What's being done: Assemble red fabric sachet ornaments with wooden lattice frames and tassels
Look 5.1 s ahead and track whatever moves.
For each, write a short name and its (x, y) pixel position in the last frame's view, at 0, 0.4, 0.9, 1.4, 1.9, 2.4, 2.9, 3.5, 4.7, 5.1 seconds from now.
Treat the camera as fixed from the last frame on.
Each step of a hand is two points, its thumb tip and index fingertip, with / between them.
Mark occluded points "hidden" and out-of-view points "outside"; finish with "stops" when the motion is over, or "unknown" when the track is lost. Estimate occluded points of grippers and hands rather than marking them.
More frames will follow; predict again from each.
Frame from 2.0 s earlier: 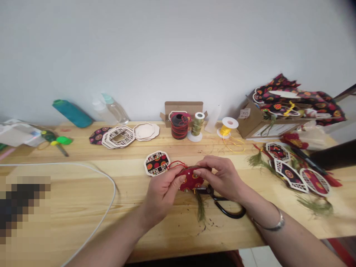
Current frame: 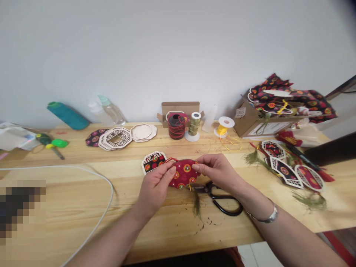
left hand: (178, 167)/(180, 161) (177, 168)/(179, 162) (173, 164)/(178, 157) (184, 172)/(185, 160) (180, 168)/(183, 161) (184, 172)/(188, 167) (183, 173)/(187, 167) (183, 172)/(187, 166) (179, 167)/(182, 163) (180, 168)/(183, 163)
right hand: (191, 166)/(192, 171) (191, 165)/(192, 173) (191, 162)/(190, 168) (193, 160)/(192, 166) (191, 164)/(191, 172) (192, 165)/(194, 173) (192, 164)/(191, 170) (192, 163)/(193, 170) (215, 136)/(212, 137) (216, 127)/(213, 130)

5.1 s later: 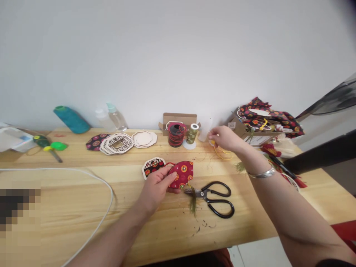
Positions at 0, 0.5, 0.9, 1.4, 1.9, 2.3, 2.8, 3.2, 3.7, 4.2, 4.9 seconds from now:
loose yellow cord: (221, 151) (221, 152) (221, 152) (222, 153) (220, 155) (216, 148) (214, 153) (212, 155) (208, 157) (213, 154) (222, 153)
right hand: (212, 137)/(209, 140) (213, 143)/(211, 145) (213, 145)/(212, 145) (213, 139)/(211, 140) (214, 143)/(212, 144) (214, 121)/(212, 124) (208, 146)/(210, 153) (216, 153)/(211, 153) (210, 150)/(207, 152) (208, 148)/(212, 154) (236, 151)/(231, 152)

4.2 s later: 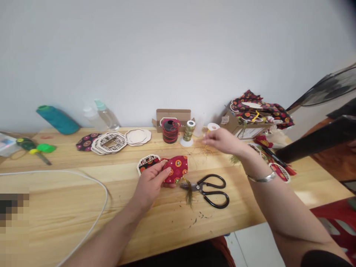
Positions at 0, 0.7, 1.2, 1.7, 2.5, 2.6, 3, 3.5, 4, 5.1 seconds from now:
red fabric sachet with tassel: (175, 170) (175, 169) (174, 168) (174, 168) (174, 169) (175, 169) (173, 166) (174, 169) (180, 172) (182, 175)
loose yellow cord: (207, 149) (217, 148) stops
left hand: (175, 168)/(176, 162) (175, 167)/(176, 163) (174, 167)/(175, 161) (174, 167)/(174, 161) (173, 166)/(175, 161) (173, 166)/(175, 162) (172, 165)/(173, 161) (174, 166)/(175, 162) (178, 171)/(182, 168) (178, 175)/(183, 177)
right hand: (203, 143)/(206, 149) (230, 145)/(226, 146) (211, 141)/(208, 142) (213, 120)/(207, 122) (186, 138)/(190, 140) (187, 137)/(191, 140) (213, 149)/(212, 151) (208, 131)/(202, 130) (187, 158)/(183, 157) (184, 165)/(182, 168)

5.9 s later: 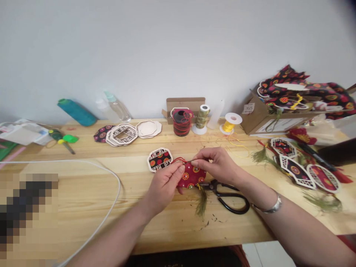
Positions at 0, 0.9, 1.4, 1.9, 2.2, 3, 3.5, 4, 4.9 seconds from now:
red fabric sachet with tassel: (191, 175) (191, 165) (189, 165) (188, 164) (189, 166) (189, 168) (187, 164) (178, 158) (177, 157)
left hand: (186, 167)/(192, 173) (188, 168)/(190, 163) (191, 171)/(186, 152) (190, 170)/(185, 154) (190, 171)/(186, 155) (183, 169)/(186, 161) (184, 162)/(184, 157) (176, 157)/(175, 153) (174, 158)/(175, 155)
right hand: (192, 162)/(192, 166) (195, 153)/(196, 159) (194, 153)/(196, 159) unknown

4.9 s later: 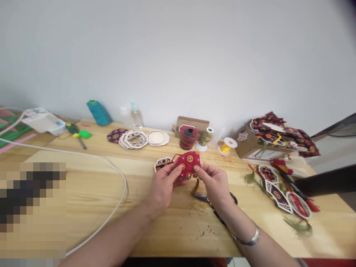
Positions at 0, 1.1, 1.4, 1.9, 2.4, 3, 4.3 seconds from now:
fan-shaped wooden lattice frame: (279, 198) (279, 198) (279, 198) (279, 198) (277, 193) (274, 189) (245, 178)
loose green tassel: (250, 178) (249, 176) (237, 175) (225, 177) (227, 180) stops
right hand: (193, 166)/(193, 170) (255, 169)/(258, 172) (235, 171)/(234, 173) (221, 173)/(221, 176) (268, 186)/(271, 185) (266, 188)/(277, 180) (252, 182)/(231, 170)

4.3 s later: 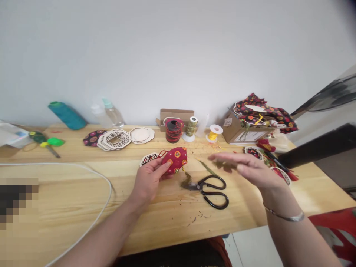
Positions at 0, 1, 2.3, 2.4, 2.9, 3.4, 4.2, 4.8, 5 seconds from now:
red fabric sachet with tassel: (174, 161) (174, 160) (177, 165) (177, 166) (179, 169) (181, 171) (181, 166) stops
fan-shaped wooden lattice frame: (225, 163) (201, 153) (181, 171) (180, 173) (179, 172) (181, 172) (182, 162) (181, 172) (180, 171)
left hand: (173, 162)/(172, 159) (173, 161)/(172, 159) (179, 165)/(178, 162) (179, 166)/(179, 163) (184, 169)/(183, 163) (184, 170)/(183, 165) (180, 168)/(179, 165) stops
right hand: (232, 166)/(213, 157) (197, 148)/(194, 145) (187, 161)/(184, 158) (187, 161)/(183, 159) (187, 160)/(185, 161) (187, 161)/(183, 160) (189, 153)/(187, 151) (184, 162)/(187, 163) (185, 160)/(187, 160)

